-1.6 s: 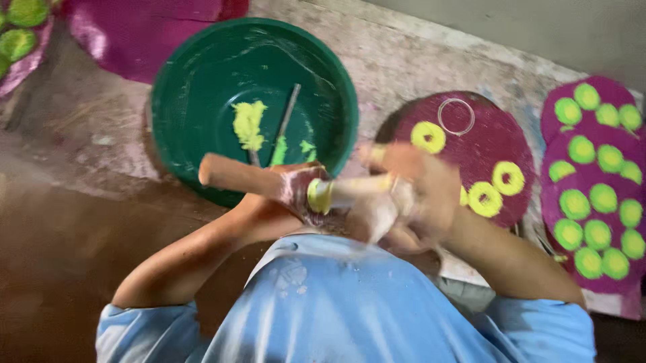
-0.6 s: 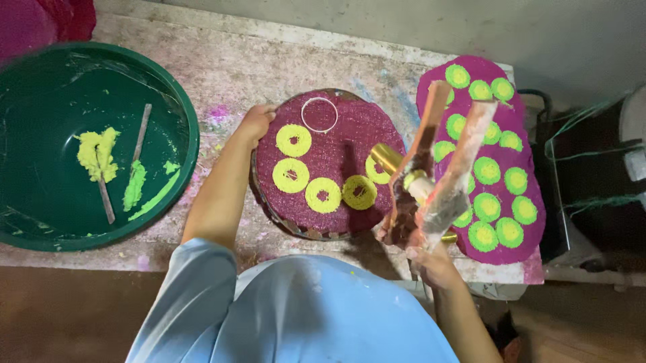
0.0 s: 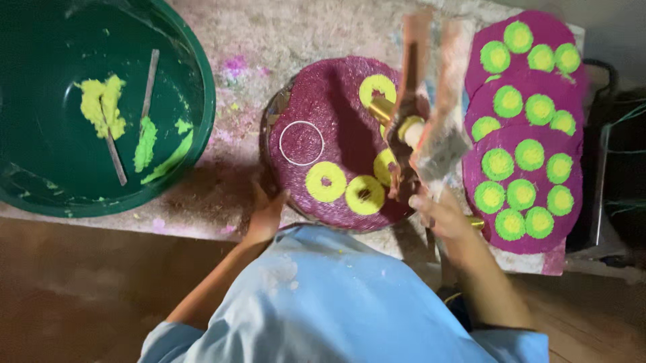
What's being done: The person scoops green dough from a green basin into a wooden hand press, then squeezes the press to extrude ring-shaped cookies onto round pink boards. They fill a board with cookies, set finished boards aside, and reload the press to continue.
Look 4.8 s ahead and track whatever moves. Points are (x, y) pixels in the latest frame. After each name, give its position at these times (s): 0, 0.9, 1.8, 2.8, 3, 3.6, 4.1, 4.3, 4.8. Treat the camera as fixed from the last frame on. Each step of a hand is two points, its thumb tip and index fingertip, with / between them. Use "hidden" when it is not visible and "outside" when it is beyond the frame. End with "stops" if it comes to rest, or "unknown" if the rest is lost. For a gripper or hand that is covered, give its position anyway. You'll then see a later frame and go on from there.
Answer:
wooden hand press with brass barrel: (419, 131) (300, 131) (302, 134) (469, 130) (497, 159) (391, 158) (363, 134) (376, 133) (358, 130)
thin white guide ring: (302, 143) (294, 154) (294, 154) (319, 137) (347, 140) (354, 152) stops
left hand: (285, 186)/(257, 162) (208, 69)/(223, 75) (218, 70)/(235, 76) (315, 168)/(318, 105) (340, 166)/(354, 106) (322, 68)/(374, 74) (288, 63)/(309, 83) (308, 65)/(324, 85) (292, 58)/(308, 79)
right hand: (419, 202)/(417, 164) (347, 145)/(359, 185) (343, 147)/(362, 181) (491, 183)/(441, 173) (513, 217)/(463, 189) (432, 182)/(412, 207) (394, 151)/(407, 188) (405, 150)/(414, 172) (389, 146)/(391, 162)

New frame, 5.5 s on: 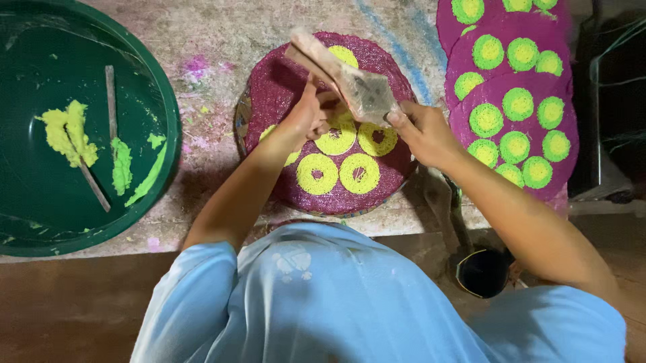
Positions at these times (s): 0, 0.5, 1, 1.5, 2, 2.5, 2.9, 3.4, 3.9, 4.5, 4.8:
wooden hand press with brass barrel: (361, 96) (417, 78) (434, 93) (284, 291) (90, 317) outside outside outside outside outside outside
thin white guide ring: (335, 135) (336, 132) (300, 92) stops
flat wooden spatula with yellow dough: (88, 171) (88, 171) (88, 171) (88, 171) (88, 171) (88, 171) (97, 165) (108, 156) (19, 147) outside outside
left hand: (311, 72)/(338, 93) (345, 156)/(328, 95) (319, 120)/(294, 44) (281, 297)/(295, 274) (33, 311)/(30, 292) outside outside outside outside outside outside
right hand: (390, 113)/(401, 127) (439, 116)/(411, 112) (439, 139)/(420, 137) (342, 270)/(338, 226) (181, 323)/(207, 281) outside (79, 132)/(89, 126) (147, 156)/(150, 149) (56, 140)/(76, 150) outside outside

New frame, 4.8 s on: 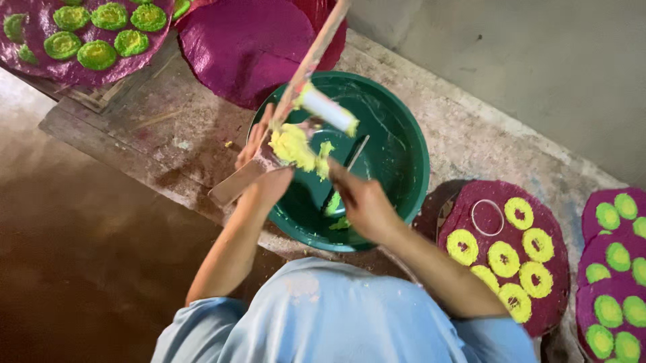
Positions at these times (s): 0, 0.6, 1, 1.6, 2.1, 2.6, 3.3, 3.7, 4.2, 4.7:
wooden hand press with brass barrel: (286, 126) (288, 119) (322, 168) (312, 159) (295, 149) (286, 119) (252, 85) (320, 139) (401, 272) (487, 271)
flat wooden spatula with yellow dough: (328, 166) (342, 174) (342, 171) (342, 166) (335, 162) (315, 127) (327, 162) (340, 188) stops
left hand: (302, 149)/(283, 116) (301, 145)/(270, 103) (326, 196)/(324, 148) (326, 179)/(323, 140) (301, 162)/(301, 131) (302, 138)/(285, 104) (271, 100)/(251, 71) (317, 189)/(324, 165) (376, 278)/(384, 252) (493, 299)/(491, 285)
right hand: (339, 190)/(328, 160) (359, 184)/(351, 168) (346, 192)/(347, 187) (378, 170)/(377, 168) (379, 175)/(378, 170) (347, 160)/(336, 132) (347, 178)/(336, 156) (375, 165)/(379, 117) (458, 312)/(458, 287) (539, 361)/(496, 296)

